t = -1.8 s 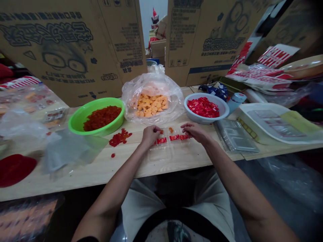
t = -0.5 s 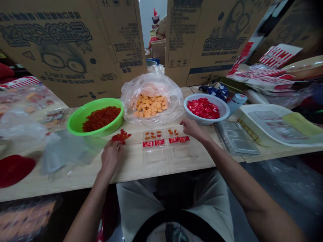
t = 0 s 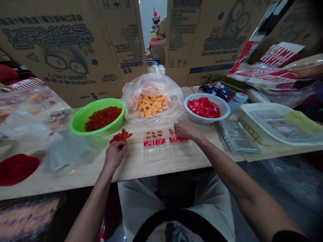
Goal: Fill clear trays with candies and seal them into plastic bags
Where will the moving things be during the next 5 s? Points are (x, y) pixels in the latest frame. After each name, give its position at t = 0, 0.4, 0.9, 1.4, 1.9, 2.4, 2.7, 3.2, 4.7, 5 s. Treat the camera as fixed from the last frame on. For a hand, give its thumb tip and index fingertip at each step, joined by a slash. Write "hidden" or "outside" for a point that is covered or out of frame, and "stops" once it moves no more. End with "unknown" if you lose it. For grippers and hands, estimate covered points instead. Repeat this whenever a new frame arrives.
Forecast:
left hand: (127, 146)/(127, 145) (163, 134)/(163, 130) (181, 126)/(184, 126) (181, 129)/(184, 128) (134, 142)/(139, 139) (126, 140)/(127, 138) (156, 131)/(157, 128) (164, 131)/(164, 127) (171, 126)/(174, 126) (180, 126)/(182, 127)
right hand: (178, 132)/(176, 130) (185, 125)/(182, 123) (198, 136)/(193, 134) (196, 137)/(191, 134) (185, 136)/(182, 133) (196, 134)/(190, 130) (199, 137)/(194, 134) stops

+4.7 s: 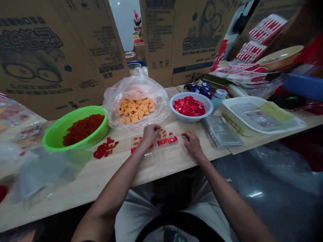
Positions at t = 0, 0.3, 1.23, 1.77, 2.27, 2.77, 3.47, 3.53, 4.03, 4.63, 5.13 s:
left hand: (158, 130)/(161, 129) (168, 128)/(169, 129) (148, 156)/(144, 145) (149, 151)/(145, 140) unknown
right hand: (187, 139)/(182, 136) (187, 138)/(182, 136) (174, 139)/(168, 133) (167, 137)/(164, 130) (157, 143)/(156, 128) (158, 143)/(157, 129) (181, 149)/(179, 137) (181, 150)/(179, 137) (181, 150)/(180, 137) (181, 146)/(181, 136) (145, 121)/(141, 119)

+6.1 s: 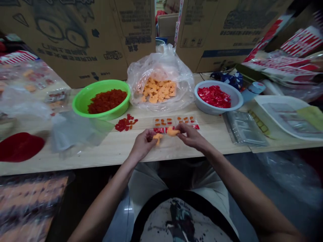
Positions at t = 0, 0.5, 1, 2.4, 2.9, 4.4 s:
orange candy piece: (173, 132) (169, 141) (166, 143) (168, 141) stops
orange candy piece: hidden hidden hidden (168, 101) (195, 137) (192, 138)
orange candy piece: hidden hidden hidden (199, 104) (202, 135) (199, 139)
left hand: (158, 139)/(156, 136) (160, 144)/(161, 143) unknown
right hand: (177, 133)/(177, 132) (170, 146)/(173, 145) (174, 148)/(167, 146) (197, 106)/(196, 108) (203, 138)/(199, 133) (203, 150)/(197, 138)

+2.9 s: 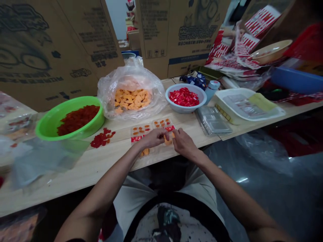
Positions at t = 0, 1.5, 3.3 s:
left hand: (163, 140)/(168, 141) (166, 152)/(168, 144) (151, 124)/(145, 106)
right hand: (176, 139)/(173, 134) (178, 150)/(172, 140) unknown

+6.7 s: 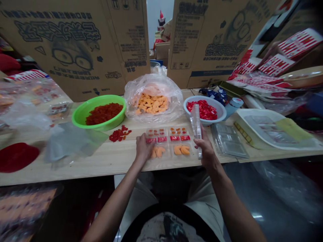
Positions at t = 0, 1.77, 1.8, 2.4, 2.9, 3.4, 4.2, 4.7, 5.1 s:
stack of clear plastic lids: (197, 131) (183, 140) (182, 139) (232, 137) (235, 141) stops
clear plastic lid: (157, 142) (145, 142) (145, 142) (145, 142) (145, 142) (145, 142) (149, 146) (142, 152) (147, 148)
clear plastic lid: hidden (179, 140) (180, 138) (182, 138) (183, 140) (182, 140) (182, 140) (186, 142) (186, 142)
clear plastic bag: hidden hidden hidden hidden hidden hidden hidden (65, 146) (74, 145)
left hand: (153, 141)/(146, 133) (176, 141)/(172, 140) (178, 141)/(172, 139) (174, 143)/(173, 133) (181, 158)/(189, 151) (182, 160)/(186, 149) (160, 152)/(159, 139) (113, 152)/(115, 146) (83, 152)/(82, 154)
right hand: (195, 139)/(196, 122) (176, 150)/(178, 130) (176, 150)/(178, 130) (225, 139)/(233, 133) (193, 143)/(189, 138) (180, 137)/(179, 130) (177, 141)/(179, 132) (153, 155)/(153, 145) (164, 152)/(162, 142)

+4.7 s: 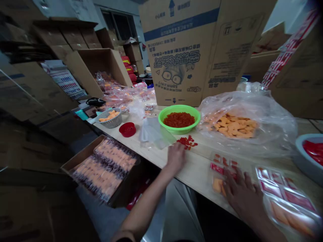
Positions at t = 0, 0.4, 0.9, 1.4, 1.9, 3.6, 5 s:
clear candy tray: (226, 176) (226, 176) (226, 176) (226, 176) (226, 176) (248, 181) (256, 209)
orange candy piece: (218, 185) (218, 185) hidden hidden hidden (241, 193) (257, 229)
orange candy piece: (244, 186) (244, 186) (244, 186) (244, 186) (244, 186) (258, 197) (281, 235)
clear plastic lid: (226, 175) (239, 175) (239, 175) (239, 175) (239, 175) (248, 179) (254, 206)
clear plastic bag: (157, 133) (158, 134) (178, 144) (168, 152) (194, 156) (230, 159) (234, 164)
left hand: (185, 154)/(187, 150) (160, 141)/(158, 142) (172, 146)/(172, 146) (161, 143)/(162, 143) (203, 173)/(195, 153) (210, 167)/(226, 162) (212, 173)/(232, 165)
right hand: (227, 183)/(226, 170) (243, 189)/(240, 173) (210, 175)/(203, 151) (202, 168)/(199, 153) (209, 164)/(200, 155) (271, 181)/(267, 177) (279, 205)/(265, 186)

